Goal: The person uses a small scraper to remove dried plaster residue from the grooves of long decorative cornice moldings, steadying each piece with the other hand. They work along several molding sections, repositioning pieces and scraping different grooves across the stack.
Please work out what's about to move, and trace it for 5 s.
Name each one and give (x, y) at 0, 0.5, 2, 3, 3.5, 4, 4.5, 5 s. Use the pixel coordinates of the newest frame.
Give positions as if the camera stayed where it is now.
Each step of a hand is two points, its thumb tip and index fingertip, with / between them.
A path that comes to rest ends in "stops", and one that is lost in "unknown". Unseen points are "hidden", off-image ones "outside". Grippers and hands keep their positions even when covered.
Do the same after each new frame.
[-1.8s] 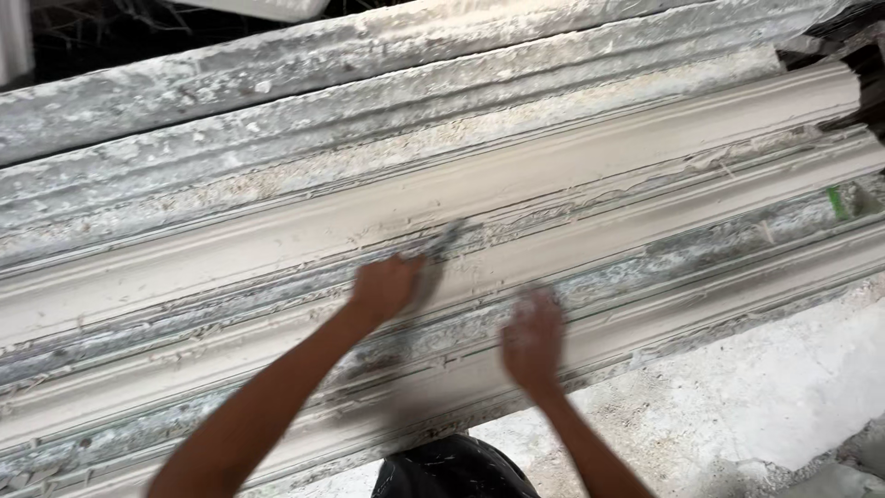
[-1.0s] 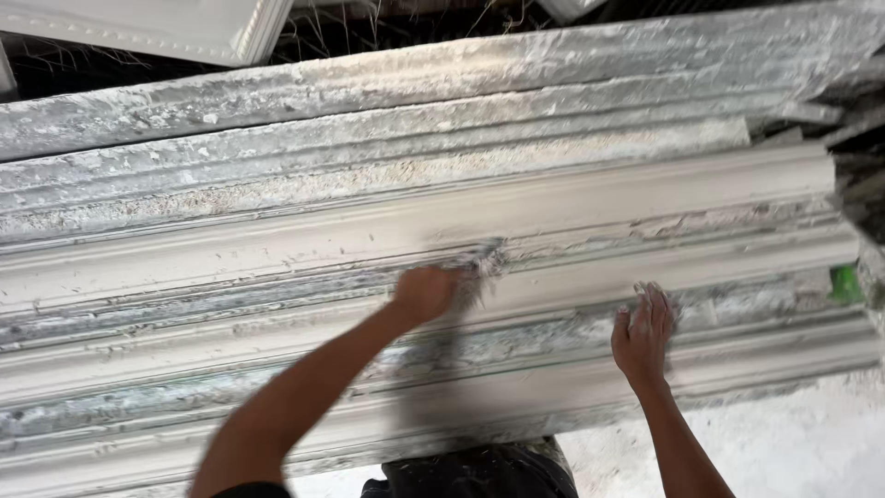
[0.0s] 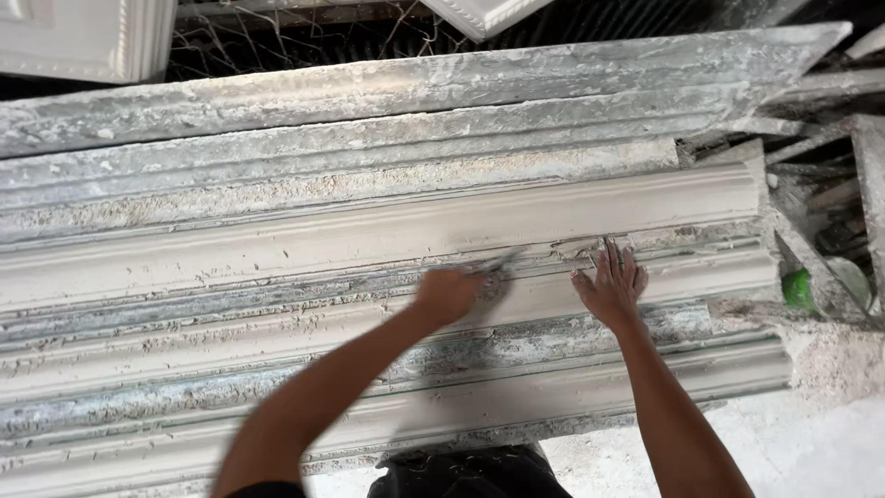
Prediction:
small metal scraper: (491, 266) (493, 267) (503, 270) (580, 258) (664, 260) (519, 260) (510, 240) (521, 237)
wide plaster cornice molding: (394, 232) (394, 232) (400, 222) (464, 212) stops
narrow plaster cornice molding: (387, 321) (387, 321) (387, 321) (454, 329) (465, 328) (461, 330) (450, 331) (454, 331)
left hand: (470, 288)/(472, 284) (470, 289)/(480, 277) (488, 296)/(496, 269) (555, 276)/(570, 265) (630, 276)/(646, 262) (493, 282)/(510, 266) (492, 257)/(488, 246) (500, 252)/(510, 238)
right hand: (568, 268)/(602, 239) (568, 272)/(605, 245) (721, 186)/(724, 197) (725, 256)/(724, 271) (734, 252)/(728, 265) (730, 256)/(719, 269) (731, 260)/(717, 265) (730, 261)/(725, 277)

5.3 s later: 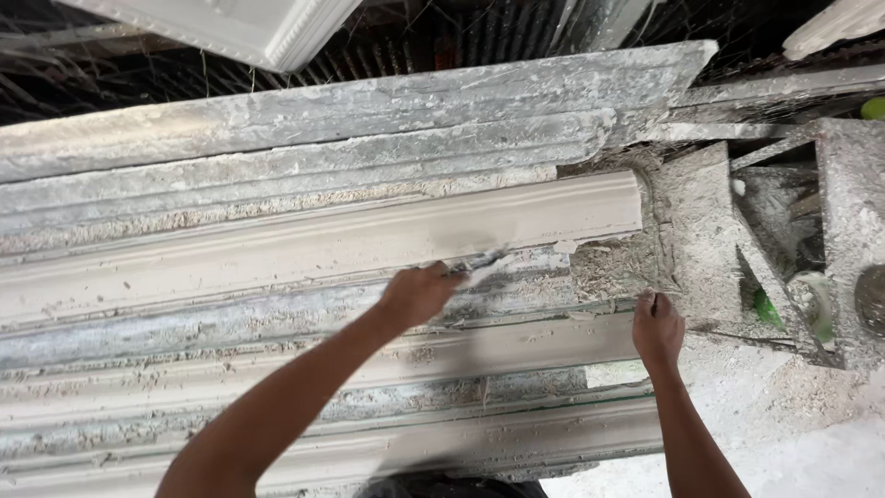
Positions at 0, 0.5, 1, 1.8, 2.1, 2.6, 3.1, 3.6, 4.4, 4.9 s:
small metal scraper: (474, 264) (552, 249) (591, 250) (612, 260) (509, 267) (391, 366) (264, 482) outside outside outside
wide plaster cornice molding: (321, 246) (321, 246) (321, 246) (321, 246) (321, 246) (241, 273) outside stops
narrow plaster cornice molding: (325, 367) (337, 375) (346, 366) (339, 370) outside stops
left hand: (446, 287)/(461, 274) (536, 271)/(546, 265) (579, 281)/(575, 271) (609, 287)/(611, 273) (482, 293)/(497, 274) (392, 403)/(369, 374) outside/(240, 490) outside outside outside
right hand: (646, 292)/(643, 306) (642, 292)/(639, 309) (639, 290)/(638, 302) (642, 289)/(639, 300) (647, 276)/(652, 274) (641, 218)/(636, 221) (441, 307)/(440, 292) outside outside outside

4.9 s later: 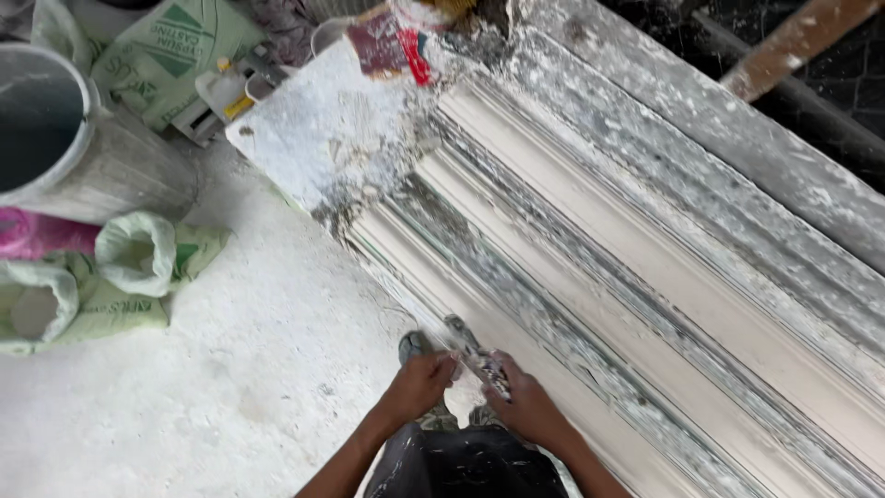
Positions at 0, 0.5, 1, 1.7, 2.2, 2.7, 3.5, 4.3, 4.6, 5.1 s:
small metal scraper: (476, 354) (491, 317) (546, 350) (486, 289) (427, 252) (438, 260) (552, 352) outside outside outside
left hand: (453, 362)/(452, 370) (468, 326)/(479, 293) (519, 346)/(517, 342) (459, 286)/(457, 283) (434, 270)/(437, 271) (411, 234)/(436, 241) (535, 331)/(544, 331) outside outside outside
right hand: (487, 390)/(492, 353) (492, 340)/(504, 319) (550, 365)/(547, 341) (479, 297)/(479, 280) (405, 312)/(438, 265) (582, 447)/outside (559, 450)/outside outside outside outside

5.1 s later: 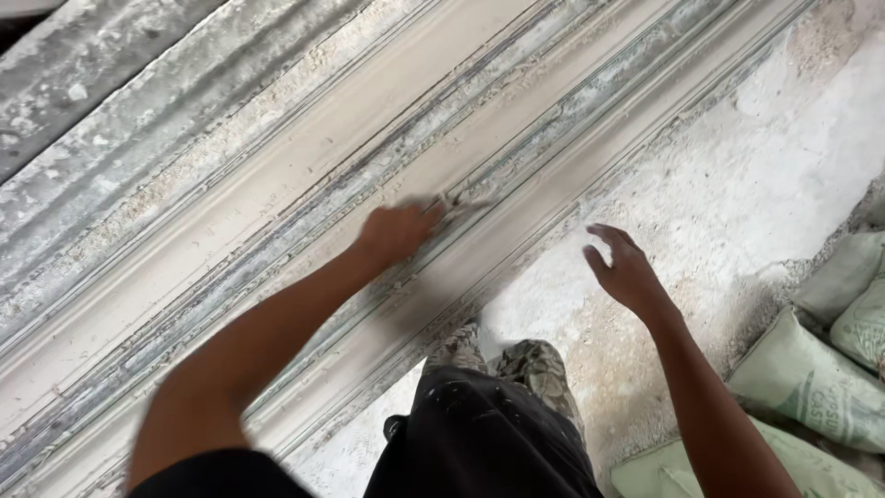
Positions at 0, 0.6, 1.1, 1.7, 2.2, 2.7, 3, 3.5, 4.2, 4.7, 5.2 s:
small metal scraper: (459, 208) (591, 98) (688, 21) outside (511, 255) outside outside outside outside outside outside
left hand: (438, 232)/(438, 211) (565, 114)/(567, 106) (654, 38)/(658, 30) outside (543, 259)/(506, 268) outside outside outside outside outside outside
right hand: (586, 248)/(591, 226) (681, 133)/(677, 120) (735, 42)/outside (734, 48)/(784, 9) (582, 72)/(576, 69) (475, 390)/(478, 385) (421, 441)/(419, 435) outside outside outside outside

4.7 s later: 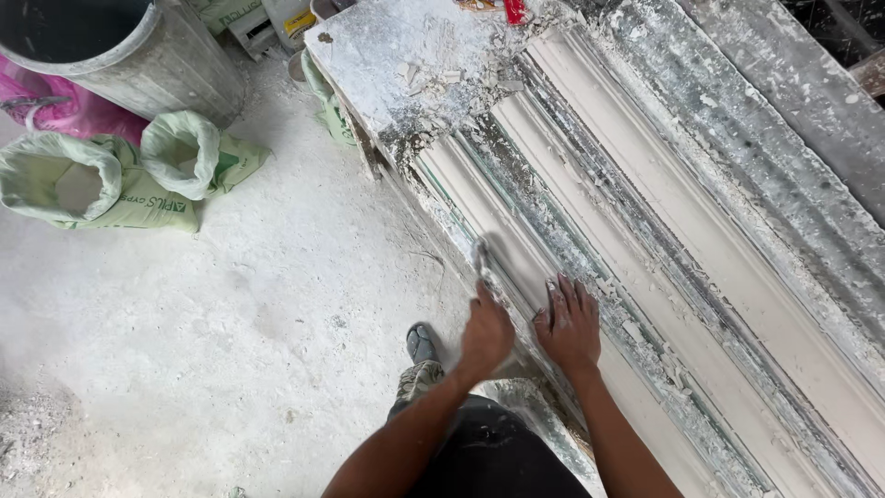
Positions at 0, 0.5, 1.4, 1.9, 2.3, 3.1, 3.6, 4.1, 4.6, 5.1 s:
small metal scraper: (483, 266) (423, 199) (418, 213) (441, 239) (497, 322) (512, 309) (630, 469) outside outside outside
left hand: (493, 294)/(468, 272) (442, 246)/(424, 233) (416, 239)/(412, 236) (405, 235)/(421, 236) (462, 312)/(487, 317) (483, 307)/(505, 311) (598, 451)/(622, 462) outside outside outside
right hand: (547, 313)/(554, 283) (544, 315)/(550, 286) (543, 310)/(553, 293) (556, 476)/(582, 475) (533, 417)/(553, 421) outside outside outside outside outside

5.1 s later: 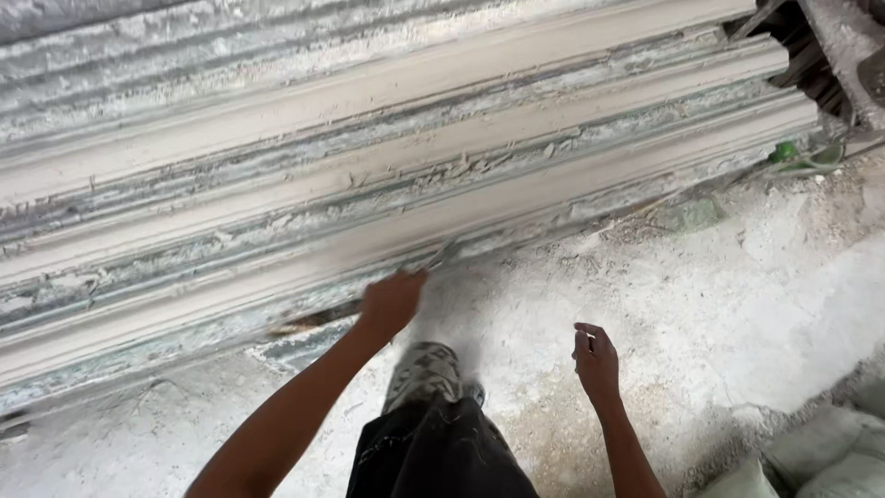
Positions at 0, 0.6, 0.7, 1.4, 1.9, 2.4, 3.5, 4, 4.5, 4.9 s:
small metal scraper: (436, 260) (525, 246) (528, 246) (541, 229) (543, 231) (522, 244) (598, 220) (632, 212) (631, 206) (624, 207)
left hand: (417, 286)/(430, 268) (504, 280)/(516, 260) (507, 281)/(517, 263) (526, 258)/(529, 248) (539, 255)/(544, 245) (523, 266)/(528, 256) (593, 248)/(602, 228) (611, 242)/(618, 224) (607, 233)/(617, 223) (604, 229)/(615, 216)
right hand: (579, 331)/(576, 326) (644, 295)/(641, 284) (660, 305)/(659, 297) (708, 204)/(699, 200) (700, 176)/(713, 146) (702, 183)/(717, 152) (723, 188)/(718, 157) (730, 187)/(715, 159) (722, 183)/(719, 155) (717, 185)/(709, 164)

